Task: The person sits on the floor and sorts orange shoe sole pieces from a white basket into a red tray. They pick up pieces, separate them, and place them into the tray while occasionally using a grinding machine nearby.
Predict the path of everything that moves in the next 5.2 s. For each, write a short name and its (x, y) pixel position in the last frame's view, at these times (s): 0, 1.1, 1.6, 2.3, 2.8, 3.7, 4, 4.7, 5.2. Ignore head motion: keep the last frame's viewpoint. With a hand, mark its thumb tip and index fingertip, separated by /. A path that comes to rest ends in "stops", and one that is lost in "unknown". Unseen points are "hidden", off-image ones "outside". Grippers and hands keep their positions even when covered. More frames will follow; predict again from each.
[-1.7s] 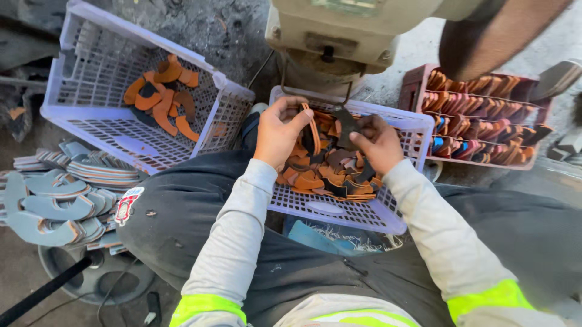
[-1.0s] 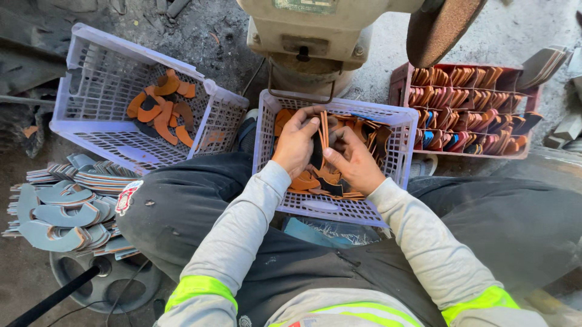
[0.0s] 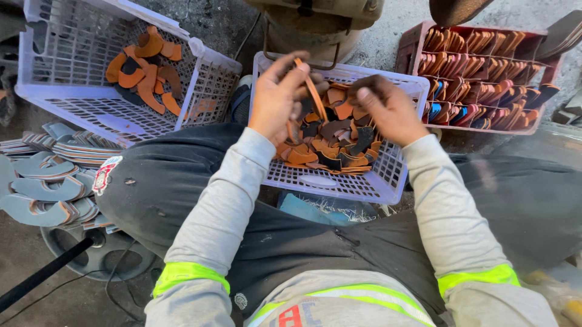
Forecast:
stack of black and orange sole pieces: (312, 91) (304, 97) (331, 113) (341, 109) (356, 107) (339, 102) (332, 105) (340, 99) (341, 96)
left hand: (303, 68)/(305, 57) (295, 71)/(309, 58) (332, 92)/(329, 83) (342, 96)/(345, 82) (322, 82)/(330, 83) (330, 82)/(337, 77) (329, 84)/(334, 73) (333, 84)/(339, 68) (340, 90)/(341, 64)
right hand: (359, 96)/(356, 92) (357, 153)/(355, 150) (395, 103)/(367, 111) (339, 129)/(338, 110) (369, 108)/(343, 106) (338, 134)/(345, 107) (349, 122)/(341, 111) (340, 130)/(346, 115) (345, 126)/(346, 95)

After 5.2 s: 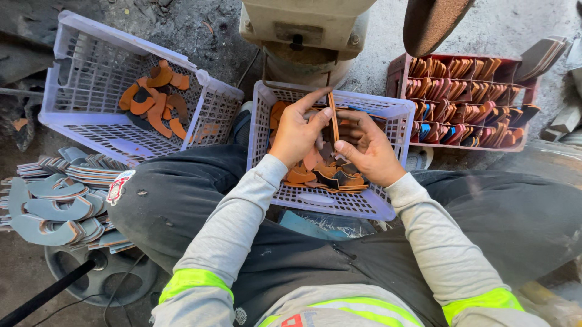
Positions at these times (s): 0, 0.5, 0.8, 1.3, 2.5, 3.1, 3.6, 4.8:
stack of black and orange sole pieces: (333, 118) (336, 126) (371, 135) (580, 58) hidden hidden hidden hidden
left hand: (332, 113)/(332, 91) (338, 120)/(337, 100) (373, 147)/(381, 110) (390, 158)/(388, 130) (319, 124)/(316, 117) (291, 103)/(284, 98) (275, 99)/(267, 91) (260, 105)/(252, 92)
right hand: (337, 145)/(337, 117) (344, 141)/(340, 125) (369, 134)/(376, 128) (569, 54)/(581, 57) (480, 70)/(483, 72) (333, 190)/(329, 179) (274, 137)/(275, 111) (276, 134)/(275, 116)

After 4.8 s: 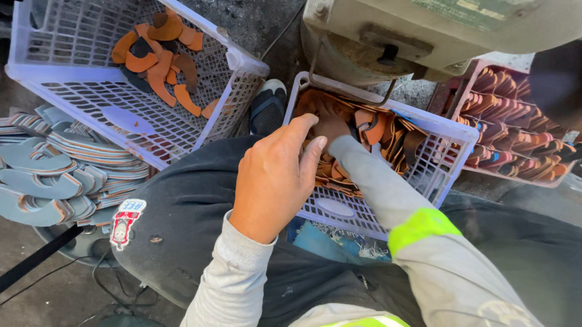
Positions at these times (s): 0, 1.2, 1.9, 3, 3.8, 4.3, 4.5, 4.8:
stack of curved orange sole pieces: hidden hidden hidden (393, 156) (362, 143) (343, 147) (343, 142) (338, 146)
left hand: (321, 142)/(312, 120) (335, 151)/(327, 129) (334, 150)/(326, 129) (391, 151)/(380, 153) (356, 115)/(356, 91) (334, 128)/(335, 105) (338, 126)/(338, 103) (342, 127)/(341, 109)
right hand: (301, 131)/(303, 108) (365, 121)/(390, 97) (356, 125)/(358, 110) (392, 188)/(403, 158) (403, 154)/(405, 137) (341, 124)/(356, 96) (350, 121)/(354, 98) (358, 128)/(365, 114)

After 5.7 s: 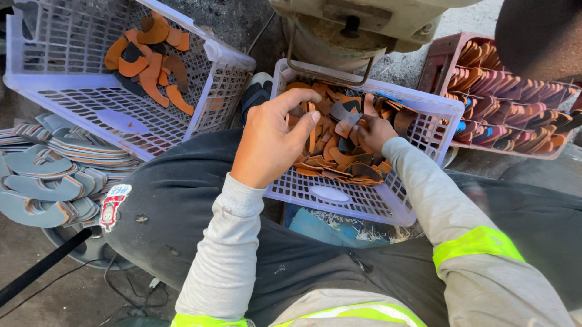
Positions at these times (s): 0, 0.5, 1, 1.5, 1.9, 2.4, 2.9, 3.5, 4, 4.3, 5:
stack of curved orange sole pieces: (312, 129) (310, 119) (346, 131) (369, 130) (383, 141) (387, 135) (383, 132) (365, 133) (351, 111) (283, 112) (268, 105)
left hand: (317, 114)/(315, 98) (315, 116)/(316, 101) (329, 139)/(325, 114) (352, 134)/(357, 127) (370, 122)/(372, 130) (373, 108)/(375, 120) (366, 117)/(372, 107) (354, 101)/(359, 90) (340, 73)/(352, 71) (248, 68)/(269, 52) (233, 63)/(253, 46)
right hand: (349, 124)/(357, 114) (333, 111)/(345, 98) (362, 116)/(357, 108) (422, 141)/(417, 120) (394, 160)/(388, 122) (391, 158)/(390, 116) (396, 153)/(389, 117) (376, 160)/(375, 122) (381, 132)/(383, 104) (344, 139)/(344, 129) (315, 106)/(323, 86)

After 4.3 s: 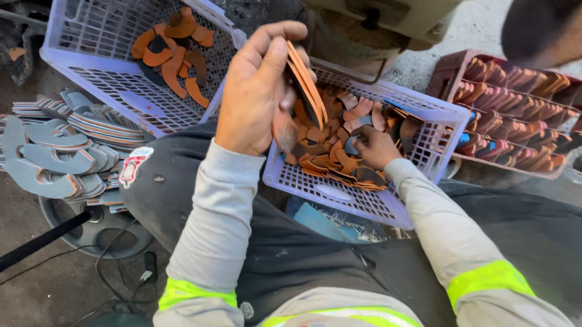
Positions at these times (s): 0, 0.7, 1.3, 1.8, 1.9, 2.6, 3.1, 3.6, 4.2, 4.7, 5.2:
stack of curved orange sole pieces: (306, 86) (293, 77) (295, 80) (294, 83) (294, 84) (297, 82) (380, 135) (388, 133) (384, 104) (393, 104) (369, 122)
left hand: (280, 40)/(299, 30) (266, 34)/(285, 24) (272, 40)/(289, 31) (273, 43)/(289, 34) (275, 44)/(292, 34) (282, 43)/(299, 35) (368, 144)/(355, 139) (385, 150)/(370, 151) (370, 111)/(369, 110) (378, 123)/(378, 127) (391, 129)/(381, 116)
right hand: (352, 141)/(353, 132) (325, 110)/(334, 92) (313, 116)/(326, 97) (361, 115)/(368, 112) (367, 110)/(379, 102) (300, 131)/(305, 115) (373, 160)/(391, 153) (392, 141)/(389, 129) (420, 123)/(425, 108) (431, 118)/(428, 109) (412, 122)/(414, 111)

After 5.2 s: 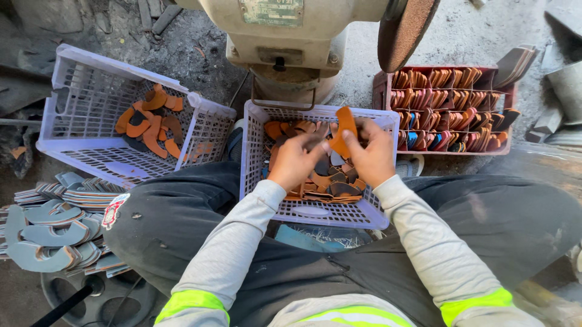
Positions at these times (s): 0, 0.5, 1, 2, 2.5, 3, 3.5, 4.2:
stack of curved orange sole pieces: (314, 141) (317, 136) (317, 134) (318, 135) (327, 138) (331, 136) (326, 133) (316, 134)
left hand: (331, 143)/(323, 134) (306, 121)/(311, 114) (309, 122)/(317, 107) (309, 122)/(316, 109) (314, 131)/(315, 121) (325, 142)/(327, 137) (319, 127)/(321, 123) (311, 129)/(311, 119)
right hand: (346, 133)/(346, 123) (324, 157)/(322, 133) (321, 163)/(322, 136) (324, 161)/(330, 142) (339, 154)/(339, 140) (347, 148)/(345, 141) (338, 153)/(336, 141) (350, 154)/(352, 154)

